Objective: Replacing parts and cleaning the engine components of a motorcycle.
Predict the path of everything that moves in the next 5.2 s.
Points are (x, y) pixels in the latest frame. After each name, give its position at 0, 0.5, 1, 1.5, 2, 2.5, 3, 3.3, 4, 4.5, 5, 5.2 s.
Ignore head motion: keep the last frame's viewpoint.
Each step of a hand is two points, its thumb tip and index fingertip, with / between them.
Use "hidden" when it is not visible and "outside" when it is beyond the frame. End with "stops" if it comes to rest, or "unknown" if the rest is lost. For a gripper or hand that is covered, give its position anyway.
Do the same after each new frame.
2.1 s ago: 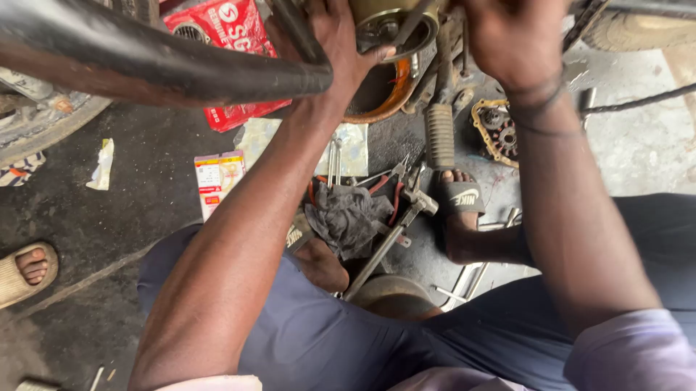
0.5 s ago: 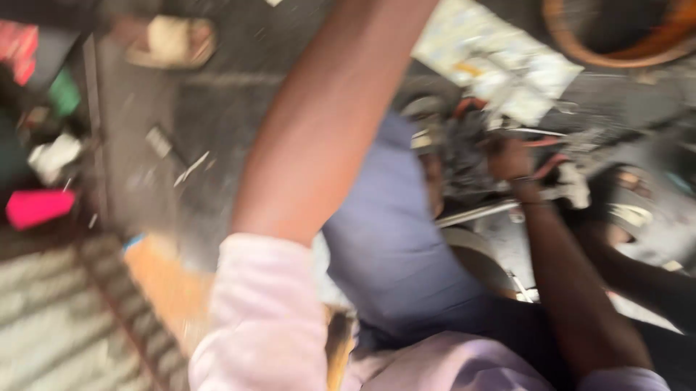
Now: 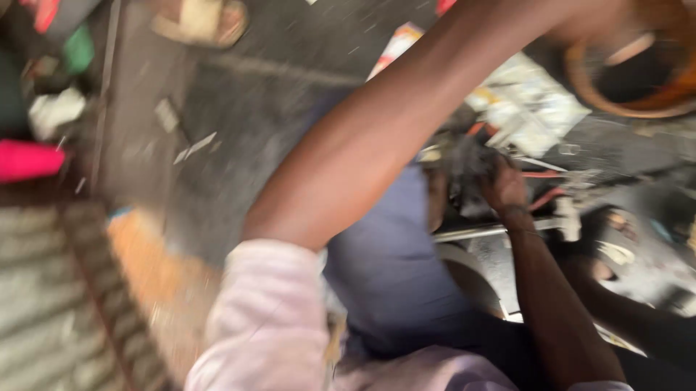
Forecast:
grey cloth rag: (470, 168) (595, 138) outside outside outside (683, 94) (691, 89) (690, 96) (612, 96) (661, 79) (656, 91) (668, 78)
right hand: (478, 176)/(489, 158) (617, 121)/(630, 89) outside outside outside (654, 114)/outside (670, 96)/outside (685, 109)/outside (632, 84)/(654, 75) (647, 78)/outside outside outside

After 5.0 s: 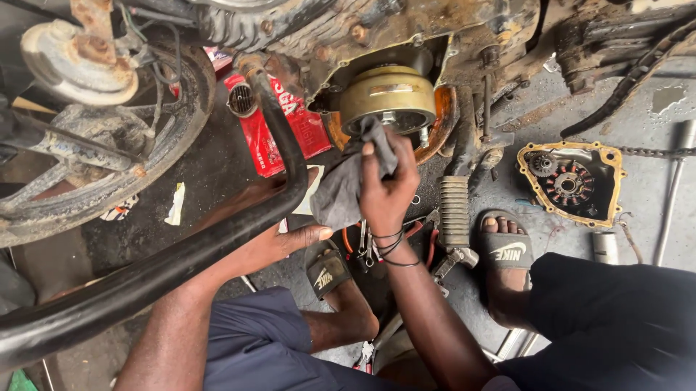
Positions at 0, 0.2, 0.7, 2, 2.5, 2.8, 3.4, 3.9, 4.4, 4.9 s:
grey cloth rag: (348, 182) (326, 184) (312, 210) (320, 231) (285, 244) (286, 241) (292, 235) (294, 234) (243, 271) (286, 270)
left hand: (324, 235)/(311, 167) (322, 237)/(308, 180) (317, 241)/(307, 171) (331, 238)/(316, 161) (296, 215)/(292, 176) (296, 216)/(291, 180) (296, 217)/(286, 188) (295, 216)/(286, 185) (298, 206)/(294, 166) (267, 195)/(217, 151)
right hand: (366, 149)/(375, 129) (352, 143)/(364, 119) (353, 148)/(355, 120) (370, 167)/(359, 167) (361, 142)/(361, 117) (352, 140)/(356, 112) (354, 138)/(355, 114) (352, 141)/(354, 113) (344, 164)/(346, 138) (360, 172)/(350, 169)

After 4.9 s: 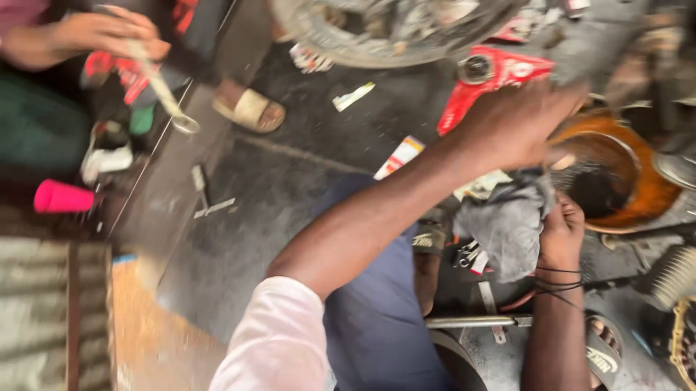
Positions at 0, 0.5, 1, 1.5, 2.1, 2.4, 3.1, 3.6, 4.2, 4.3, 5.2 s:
grey cloth rag: (509, 223) (452, 274) (500, 325) stops
large double-ended ring spanner: (155, 81) (155, 81) (361, 175) outside hidden outside outside outside outside outside outside
left hand: (563, 160)/(573, 97) (310, 154)/(297, 152) (348, 148)/(348, 151) (550, 210)/(560, 204) outside (646, 275)/(644, 228) (689, 219)/(674, 256) (678, 232)/outside (678, 222)/(694, 234) (686, 225)/outside (659, 218)/outside
right hand: (539, 204)/(533, 195) (455, 251)/(458, 256) (502, 269)/(505, 271) (531, 249)/(549, 224) (651, 294)/(614, 280) outside outside outside outside outside outside

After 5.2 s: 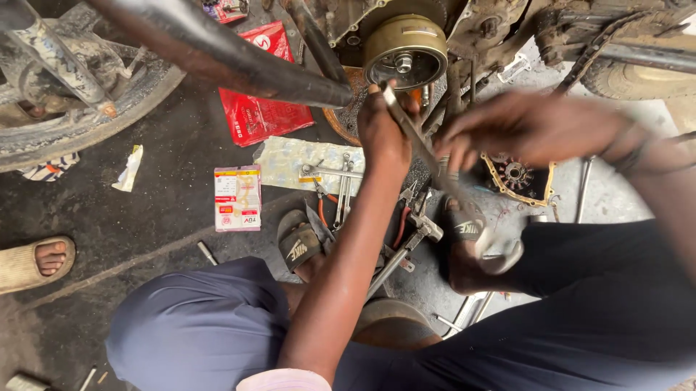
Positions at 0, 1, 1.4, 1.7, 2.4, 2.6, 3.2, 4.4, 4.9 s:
large double-ended ring spanner: (435, 168) (404, 27) (380, 31) (392, 35) (495, 38) (498, 40) (500, 75) (545, 47) (432, 55)
left hand: (375, 89)/(402, 82) (406, 88)/(393, 71) (410, 76)/(397, 76) (410, 79)/(394, 75) (388, 78)/(357, 85) (378, 56)/(359, 81) (387, 48)/(373, 58) (400, 46)/(394, 65) (402, 42)/(403, 63)
right hand: (468, 151)/(439, 147) (396, 32)/(412, 26) (380, 45)/(401, 29) (389, 53)/(390, 35) (498, 36)/(488, 31) (508, 32)/(495, 34) (503, 69)/(495, 95) (477, 52)/(480, 62) (455, 48)/(482, 56)

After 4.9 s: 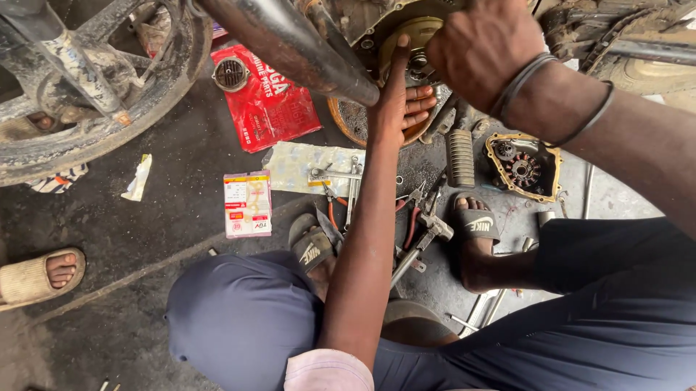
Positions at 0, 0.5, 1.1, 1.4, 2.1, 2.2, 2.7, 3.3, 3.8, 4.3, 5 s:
large double-ended ring spanner: (433, 60) (510, 86) (495, 53) (438, 65) (536, 57) (534, 59) (475, 57) (450, 57) (529, 65) (443, 55) (423, 60)
left hand: (403, 48)/(402, 68) (406, 57)/(389, 65) (401, 57)/(391, 54) (402, 56)/(391, 55) (399, 58)/(390, 57) (400, 57)/(389, 59) (400, 56)/(384, 57) (397, 55)/(384, 54) (403, 52)/(388, 61) (401, 55)/(387, 58) (392, 53)/(380, 65)
right hand: (455, 52)/(482, 59) (474, 72)/(480, 76) (488, 60)/(515, 75) (454, 53)/(490, 61) (472, 65)/(495, 62) (478, 67)/(492, 67) (474, 53)/(490, 59) (462, 34)/(488, 30) (474, 68)/(497, 74) (456, 58)/(490, 57) (447, 54)/(480, 48)

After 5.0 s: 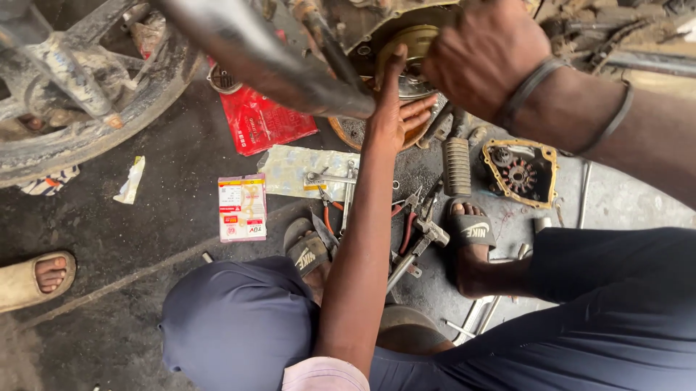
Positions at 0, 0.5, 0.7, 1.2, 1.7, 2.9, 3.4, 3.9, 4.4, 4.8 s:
large double-ended ring spanner: (430, 67) (539, 69) (518, 79) (470, 66) (456, 61) (487, 58) (448, 62) (482, 64) (489, 68) (484, 66)
left hand: (397, 60)/(382, 70) (398, 62)/(398, 69) (397, 57)/(403, 73) (392, 63)/(396, 58) (395, 63)/(395, 68) (398, 62)/(395, 61) (402, 56)/(399, 69) (396, 65)/(397, 76) (388, 71)/(394, 77) (386, 75)/(394, 76)
right hand: (454, 62)/(488, 56) (483, 77)/(505, 73) (487, 80)/(497, 81) (479, 64)/(524, 73) (481, 50)/(500, 41) (493, 68)/(527, 72) (481, 44)/(499, 31) (473, 67)/(498, 45) (476, 72)/(502, 52) (462, 71)/(496, 54)

